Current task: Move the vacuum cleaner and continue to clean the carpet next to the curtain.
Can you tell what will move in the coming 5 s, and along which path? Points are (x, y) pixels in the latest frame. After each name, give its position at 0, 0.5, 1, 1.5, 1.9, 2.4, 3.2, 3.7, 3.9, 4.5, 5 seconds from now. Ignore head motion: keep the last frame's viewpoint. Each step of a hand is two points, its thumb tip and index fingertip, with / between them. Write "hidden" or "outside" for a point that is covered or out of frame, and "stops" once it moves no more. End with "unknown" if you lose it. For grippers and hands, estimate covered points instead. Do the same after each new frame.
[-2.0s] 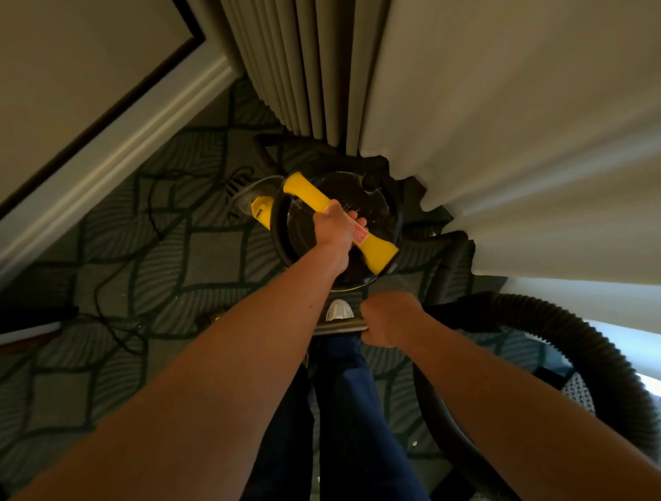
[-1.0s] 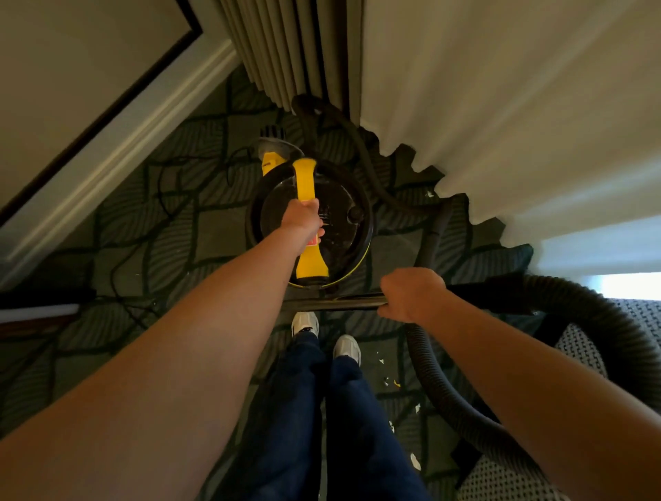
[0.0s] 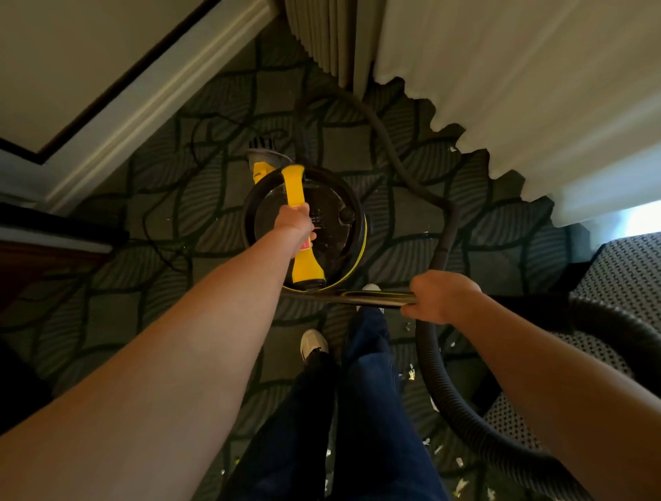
black and yellow vacuum canister: (306, 227) (283, 271) (269, 316) (261, 308) stops
metal vacuum wand with floor nozzle and hose: (377, 300) (340, 348) (345, 398) (403, 448) (532, 433) (629, 354) (578, 261) (465, 199) (446, 195) (428, 224) (446, 259)
left hand: (303, 205)/(300, 210) (276, 260)/(272, 264) (258, 323)/(256, 326) (347, 400)/(292, 392) (487, 395)/(477, 406) (609, 333)/(590, 341) (616, 285)/(577, 258) (478, 226)/(465, 218) (452, 211)/(442, 206) (437, 248)/(431, 253) (461, 286)/(454, 290)
right hand: (401, 307)/(419, 301) (355, 354)/(367, 334) (362, 401)/(369, 381) (433, 453)/(441, 430) (549, 432)/(578, 426) outside (646, 307)/outside (482, 248)/(475, 262) (450, 224)/(447, 242) (437, 256)/(427, 276) (458, 297)/(455, 307)

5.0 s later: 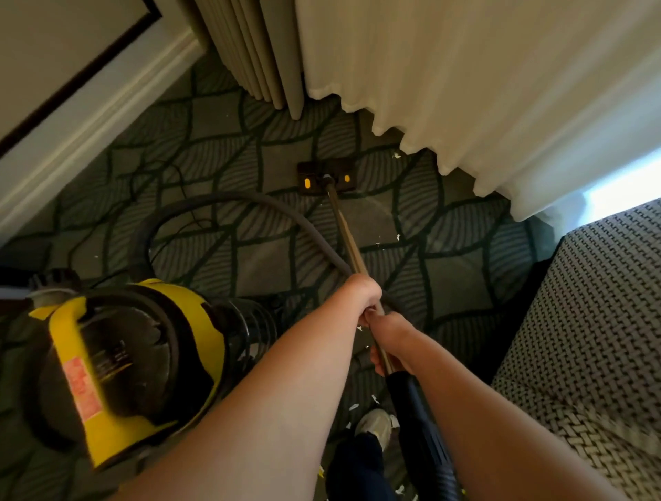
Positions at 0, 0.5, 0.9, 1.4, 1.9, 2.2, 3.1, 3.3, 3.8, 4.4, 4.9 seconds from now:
metal vacuum wand with floor nozzle and hose: (356, 263) (384, 321) (394, 326) (420, 237) (400, 236) (400, 252) (422, 424) (422, 447) (401, 477) outside outside
left hand: (374, 294)/(371, 300) (406, 349)/(400, 360) (424, 353)/(410, 351) (445, 258)/(425, 257) (411, 266)/(403, 260) (409, 286)/(404, 280) (436, 459)/(423, 449) (435, 481)/(423, 468) outside/(402, 498) outside outside
right hand: (370, 308)/(375, 320) (402, 378)/(405, 398) (414, 391)/(420, 417) (426, 285)/(426, 308) (400, 284)/(398, 303) (399, 305)/(395, 328) (426, 499)/outside outside outside outside outside

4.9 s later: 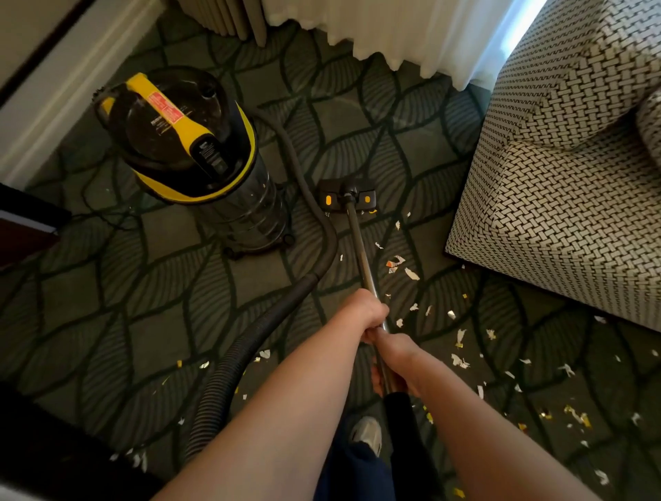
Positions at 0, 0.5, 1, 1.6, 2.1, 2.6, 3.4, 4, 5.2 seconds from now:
metal vacuum wand with floor nozzle and hose: (367, 279) (385, 328) (394, 380) (339, 421) (292, 417) (258, 391) (274, 363) (352, 292) (358, 293)
left hand: (385, 309)/(375, 311) (407, 355)/(402, 358) (429, 415)/(421, 416) (331, 435)/(350, 464) (285, 454)/(296, 484) (232, 449)/(232, 487) (213, 438)/(222, 456) (321, 341)/(330, 356) (341, 325)/(339, 358)
right hand: (372, 329)/(370, 354) (396, 373)/(393, 404) (413, 430)/(409, 460) (347, 490)/outside (290, 445)/(290, 444) (252, 401)/(244, 410) (255, 384)/(252, 385) (341, 306)/(336, 313) (351, 300)/(354, 300)

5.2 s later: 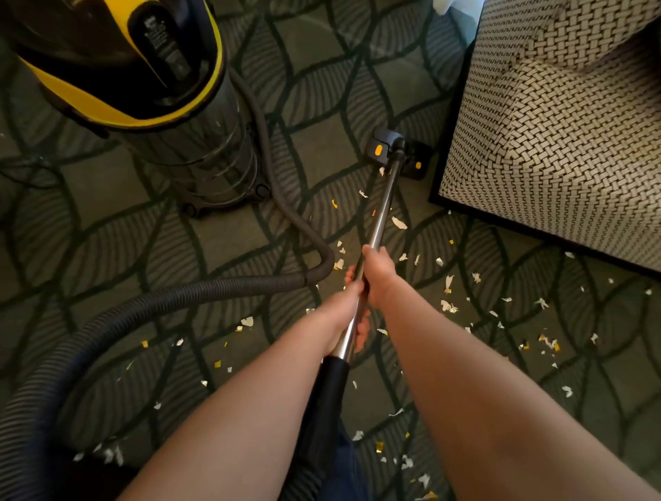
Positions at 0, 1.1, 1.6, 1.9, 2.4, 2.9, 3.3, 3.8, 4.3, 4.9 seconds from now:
metal vacuum wand with floor nozzle and hose: (375, 240) (304, 323) (265, 358) (256, 371) (245, 398) (236, 434) (223, 468) (223, 495) (324, 397) (382, 350)
left hand: (363, 279)/(369, 316) (286, 373)/(284, 429) (235, 414)/(229, 474) (221, 441)/outside (203, 474)/outside outside outside outside (271, 463)/outside (369, 394)/(379, 454)
right hand: (362, 250)/(363, 250) (301, 330)/(311, 313) (262, 361)/(262, 347) (251, 381)/(260, 360) (239, 408)/(254, 382) (229, 442)/(259, 411) (219, 466)/(237, 437) (215, 491)/(231, 460) (309, 393)/(330, 368) (372, 356)/(388, 340)

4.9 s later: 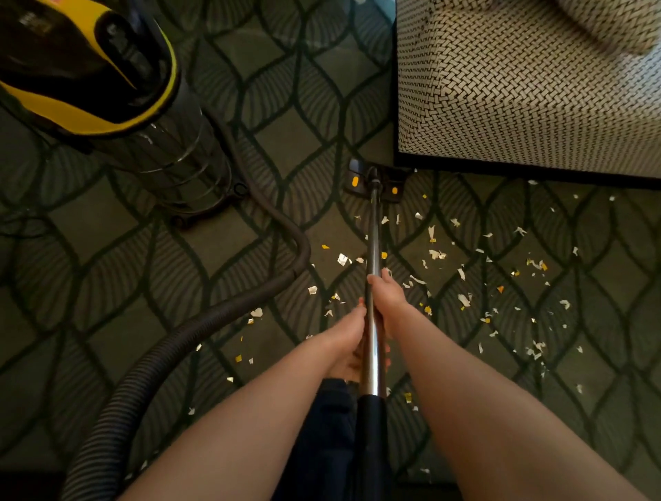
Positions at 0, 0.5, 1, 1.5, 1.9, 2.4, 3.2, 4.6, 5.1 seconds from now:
metal vacuum wand with floor nozzle and hose: (374, 269) (393, 271) (383, 299) (389, 341) (393, 381) (393, 435) (421, 430) (529, 279) (533, 309)
left hand: (370, 301)/(390, 346) (399, 279)/(392, 285) (390, 318)/(381, 315) (396, 366)/(387, 368) (400, 404)/(386, 397) (397, 458)/(383, 449) (419, 446)/(404, 422) (536, 309)/(527, 305) (544, 330)/(531, 330)
right hand: (368, 279)/(380, 269) (398, 294)/(372, 310) (382, 331)/(361, 342) (388, 384)/(359, 391) (392, 428)/(362, 444) (390, 492)/outside (421, 494)/(390, 487) (544, 319)/(522, 334) (545, 342)/(519, 354)

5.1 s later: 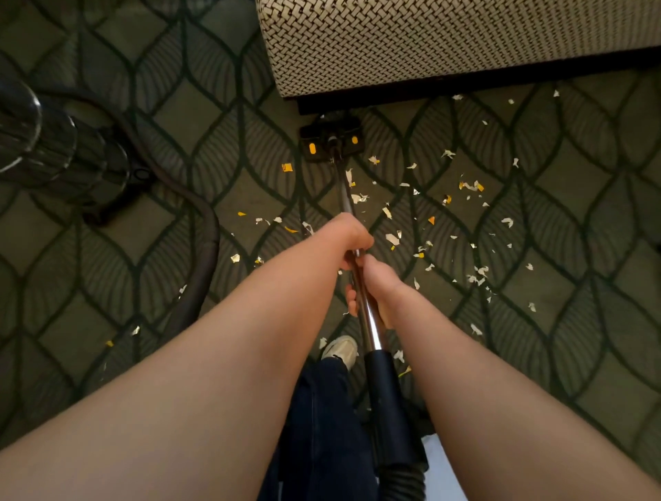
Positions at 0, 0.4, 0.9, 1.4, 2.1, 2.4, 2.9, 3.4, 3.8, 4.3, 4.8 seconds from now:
metal vacuum wand with floor nozzle and hose: (349, 222) (345, 238) (343, 273) (347, 313) (337, 346) (323, 328) (284, 259) (288, 260) (305, 272) (323, 261) (316, 160)
left hand: (367, 242)/(358, 246) (365, 267)/(356, 268) (366, 302)/(357, 300) (369, 339)/(360, 338) (356, 375)/(346, 366) (339, 347)/(330, 339) (309, 280)/(301, 276) (314, 279)/(308, 281) (337, 297)/(329, 301) (360, 283)/(351, 289) (356, 178)/(349, 189)
right hand: (358, 254)/(340, 272) (352, 276)/(331, 294) (350, 315)/(330, 335) (354, 356)/(333, 380) (340, 397)/(324, 410) (327, 372)/(309, 382) (294, 300)/(281, 316) (298, 295)/(287, 316) (324, 317)/(312, 337) (352, 309)/(336, 312) (347, 196)/(338, 211)

